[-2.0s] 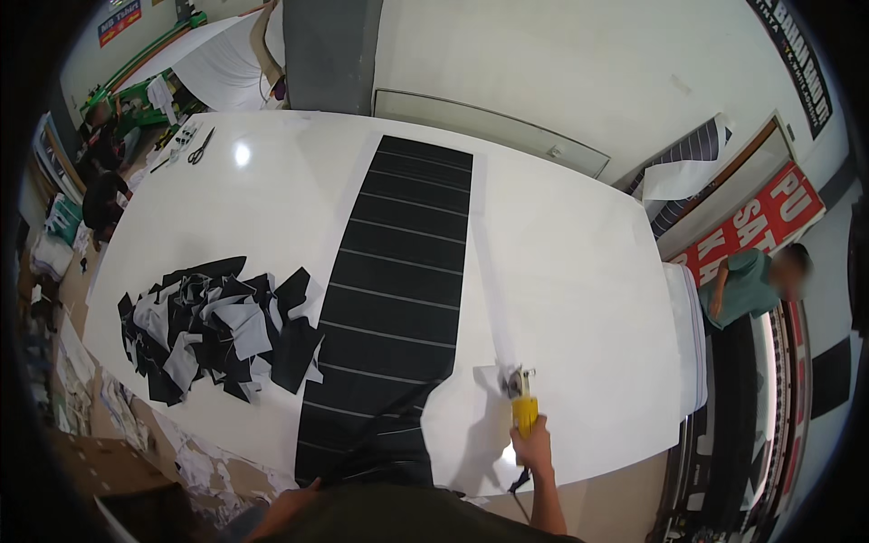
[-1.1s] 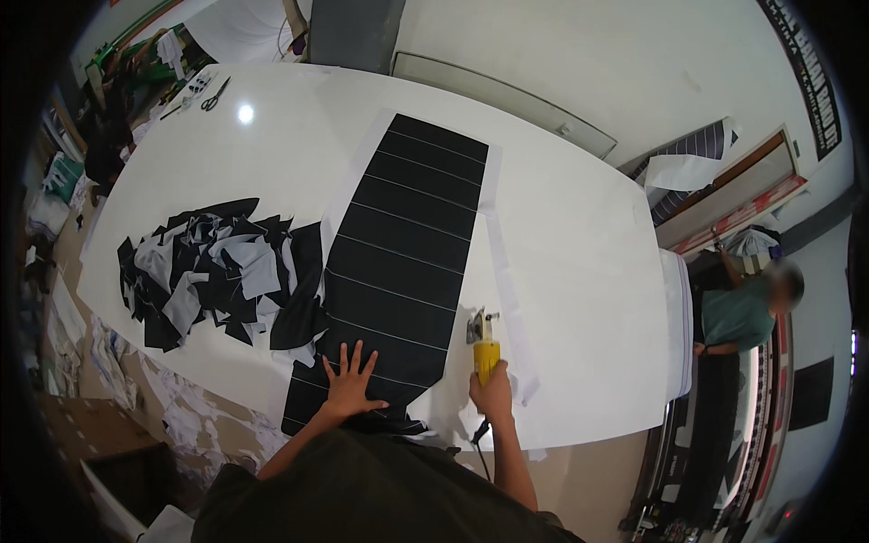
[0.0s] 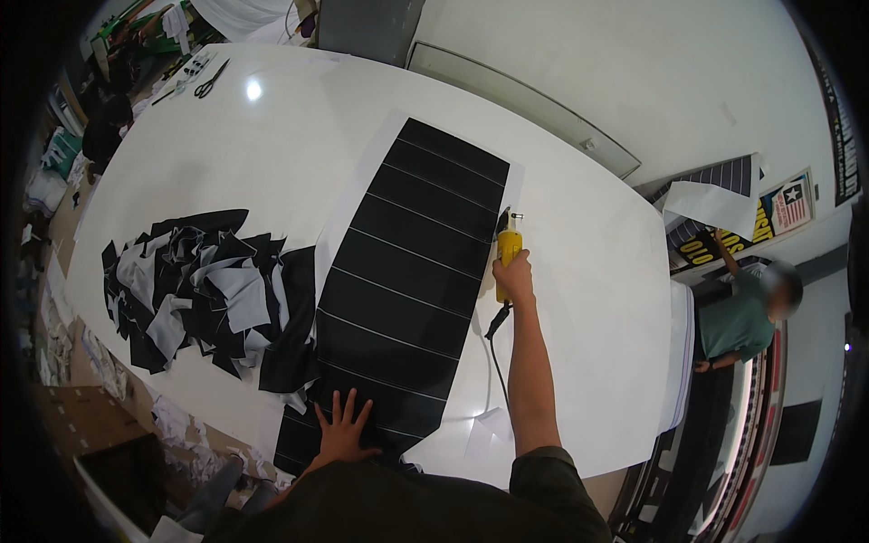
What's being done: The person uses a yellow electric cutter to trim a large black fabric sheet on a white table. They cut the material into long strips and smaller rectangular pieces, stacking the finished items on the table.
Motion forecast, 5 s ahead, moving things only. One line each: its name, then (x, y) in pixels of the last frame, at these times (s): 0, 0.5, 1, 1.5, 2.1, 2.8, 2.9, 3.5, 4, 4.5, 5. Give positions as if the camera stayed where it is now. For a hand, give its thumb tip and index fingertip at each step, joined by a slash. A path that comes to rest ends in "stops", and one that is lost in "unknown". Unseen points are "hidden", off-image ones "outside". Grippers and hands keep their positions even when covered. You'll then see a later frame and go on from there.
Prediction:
yellow electric fabric cutter: (509, 244) (516, 208) (522, 176) (532, 209) (551, 442) (489, 508) (487, 507) (495, 481) (503, 458) (512, 425) (522, 383)
long black striped fabric panel: (401, 293) (401, 293) (401, 293) (384, 295) (383, 307) (384, 388) stops
left hand: (380, 456)/(369, 402) (381, 459)/(368, 407) (385, 455)/(366, 411) (347, 455)/(335, 420) (395, 381)/(401, 324) (378, 430)/(396, 366) (375, 430)/(395, 367) unknown
right hand: (497, 261)/(519, 258) (505, 222)/(525, 221) (513, 190)/(532, 187) (520, 214)/(536, 222) (536, 461)/(557, 453) (476, 526)/(501, 515) (474, 525)/(499, 514) (480, 500)/(503, 489) (489, 477)/(510, 470) (500, 443)/(519, 437) (509, 403)/(530, 398)

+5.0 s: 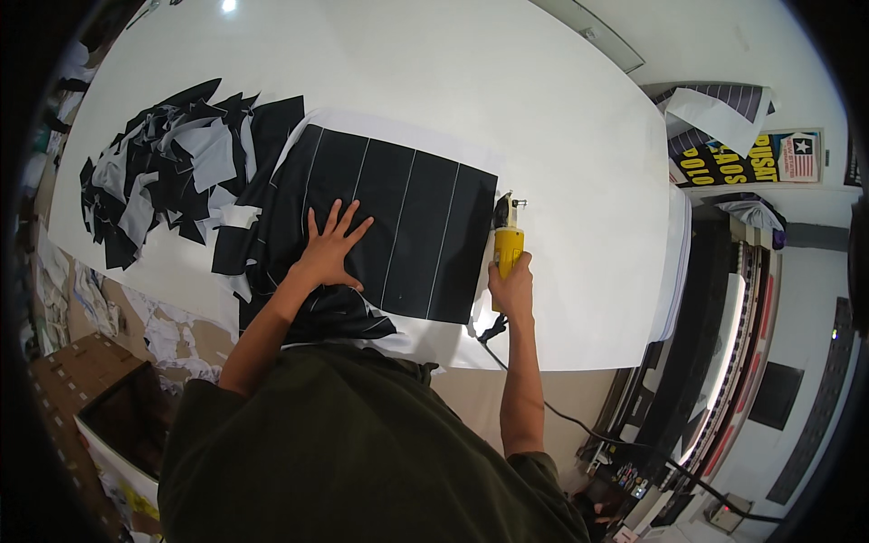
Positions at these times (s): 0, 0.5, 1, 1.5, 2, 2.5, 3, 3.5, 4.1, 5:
yellow electric fabric cutter: (508, 242) (515, 196) (568, 164) (667, 311) (623, 296) (615, 302) (596, 310) (503, 340) (449, 379) (457, 340)
long black striped fabric panel: (363, 240) (363, 240) (382, 203) (498, 221) (500, 241) (429, 188) (428, 113) (419, 115) (417, 144) (417, 144)
right hand: (493, 264)/(517, 260) (502, 218)/(525, 215) (557, 178)/(566, 180) (661, 314)/(667, 316) (616, 305)/(619, 304) (605, 311)/(611, 310) (584, 324)/(594, 319) (490, 362)/(513, 353) (434, 400)/(461, 390) (440, 362)/(463, 358)

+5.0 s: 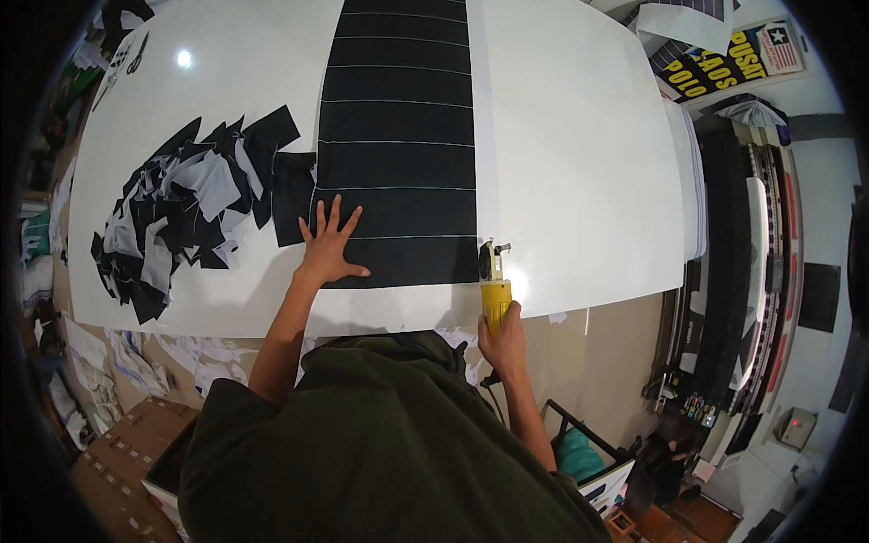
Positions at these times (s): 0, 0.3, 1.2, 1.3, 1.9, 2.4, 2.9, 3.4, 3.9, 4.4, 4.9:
yellow electric fabric cutter: (494, 293) (497, 263) (496, 156) (496, 143) (490, 76) (486, 36) (483, 9) outside outside (511, 118) (485, 228)
long black striped fabric panel: (399, 136) (399, 136) (399, 136) (399, 136) (399, 136) (399, 136) (399, 136) (399, 136) (398, 108) (386, 139) (372, 178)
right hand: (484, 319)/(505, 310) (486, 288)/(508, 280) (486, 178)/(509, 173) (486, 165)/(510, 160) (483, 94)/(505, 90) (479, 49)/(501, 47) (475, 21)/(497, 18) (472, 0)/outside (471, 5)/(492, 2) (506, 139)/(526, 133) (479, 253)/(502, 241)

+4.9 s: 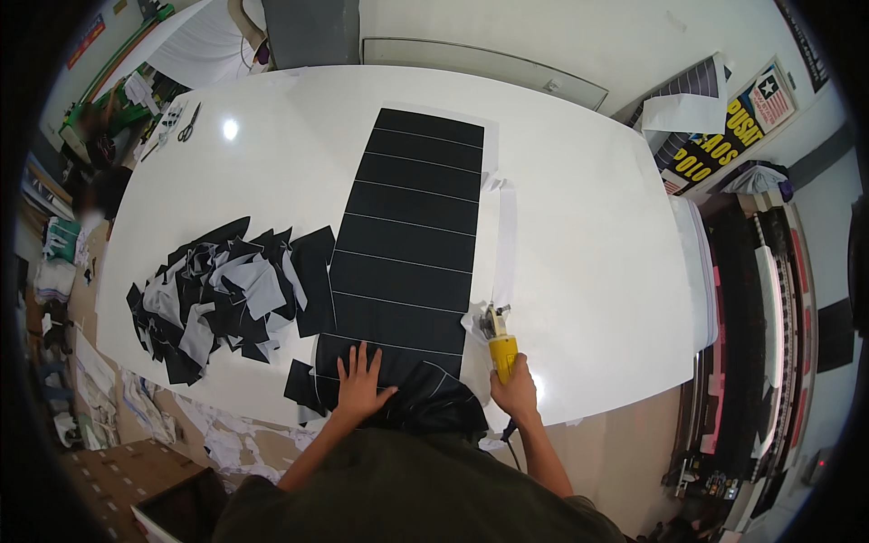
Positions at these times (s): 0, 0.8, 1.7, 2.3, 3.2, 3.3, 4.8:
yellow electric fabric cutter: (502, 350) (492, 313) (493, 284) (497, 245) (500, 184) (500, 181) (547, 327)
long black striped fabric panel: (402, 292) (416, 280) (416, 280) (416, 280) (416, 280) (416, 280) (395, 282)
right hand: (496, 373)/(516, 362) (484, 336)/(505, 327) (484, 305)/(505, 298) (488, 265)/(509, 260) (491, 199)/(513, 196) (492, 197)/(513, 193) (533, 339)/(552, 334)

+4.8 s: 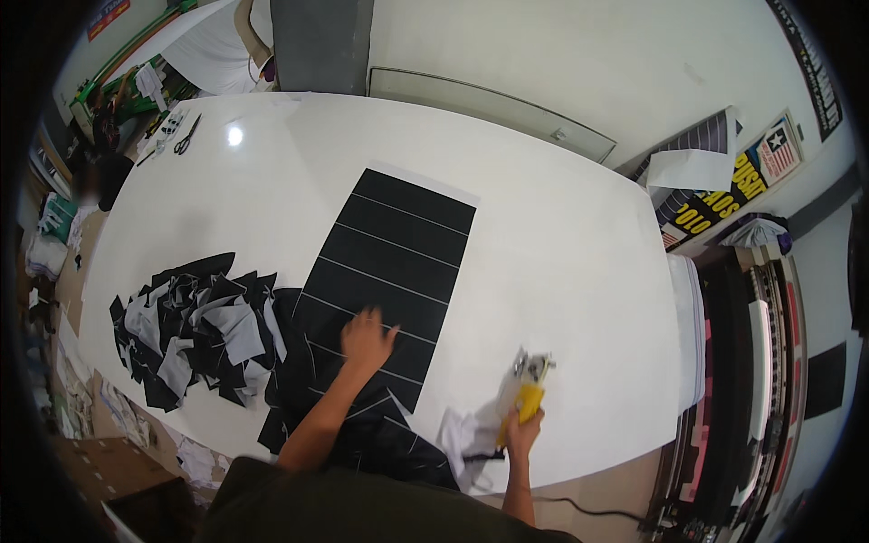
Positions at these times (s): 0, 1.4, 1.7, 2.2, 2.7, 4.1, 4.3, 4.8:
yellow electric fabric cutter: (528, 395) (498, 452) (498, 442) (493, 411) (486, 368) (500, 374) (513, 435) outside
long black striped fabric panel: (376, 337) (364, 405) stops
left hand: (392, 337)/(371, 315) (370, 436)/(375, 376) (371, 437)/(376, 376) unknown
right hand: (513, 407)/(533, 402) (491, 473)/(512, 460) (491, 466)/(510, 452) (487, 434)/(506, 423) (481, 390)/(501, 380) (494, 397)/(515, 386) (506, 457)/(527, 447) outside

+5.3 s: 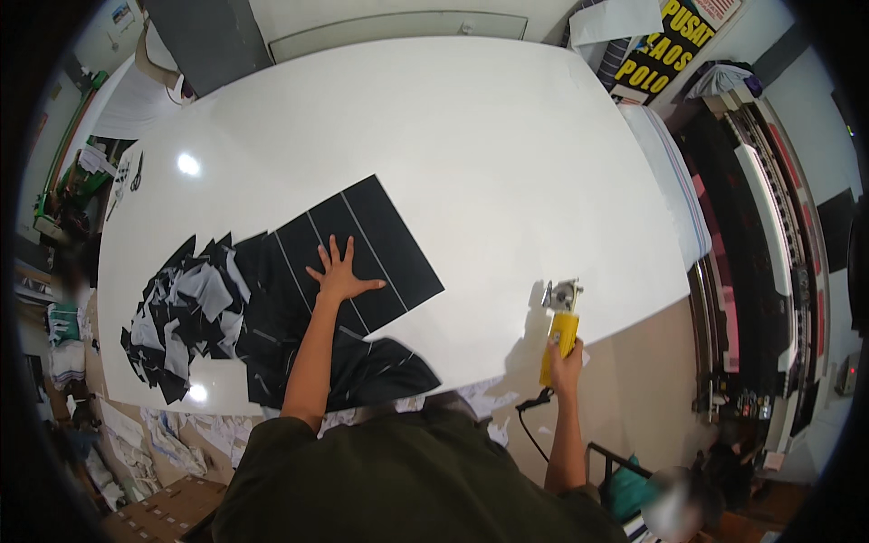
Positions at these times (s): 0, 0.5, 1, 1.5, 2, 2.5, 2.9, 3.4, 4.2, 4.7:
yellow electric fabric cutter: (561, 330) (600, 359) (592, 324) (539, 326) (450, 347) (393, 347) (401, 351) (399, 344) (376, 328) (363, 290)
long black striped fabric panel: (333, 299) (441, 201) (509, 155) (471, 212) (436, 199) (394, 215) stops
small black fabric piece: (258, 388) (258, 388) (258, 388) (258, 388) (258, 388) (258, 388) (255, 367) (235, 338) stops
left hand: (387, 290)/(350, 239) (616, 162)/(605, 140) (429, 210)/(398, 182) (365, 236)/(327, 212) (338, 275)/(312, 245) (302, 301)/(284, 265) (269, 380)/(259, 362) (286, 300)/(274, 275) (325, 314)/(312, 260) (328, 313)/(313, 261)
right hand: (554, 345)/(569, 339) (590, 369)/(605, 363) (583, 340)/(595, 333) (532, 346)/(549, 334) (446, 373)/(468, 352) (393, 375)/(413, 352) (398, 376)/(416, 352) (393, 374)/(415, 349) (370, 353)/(389, 337) (358, 316)/(378, 300)

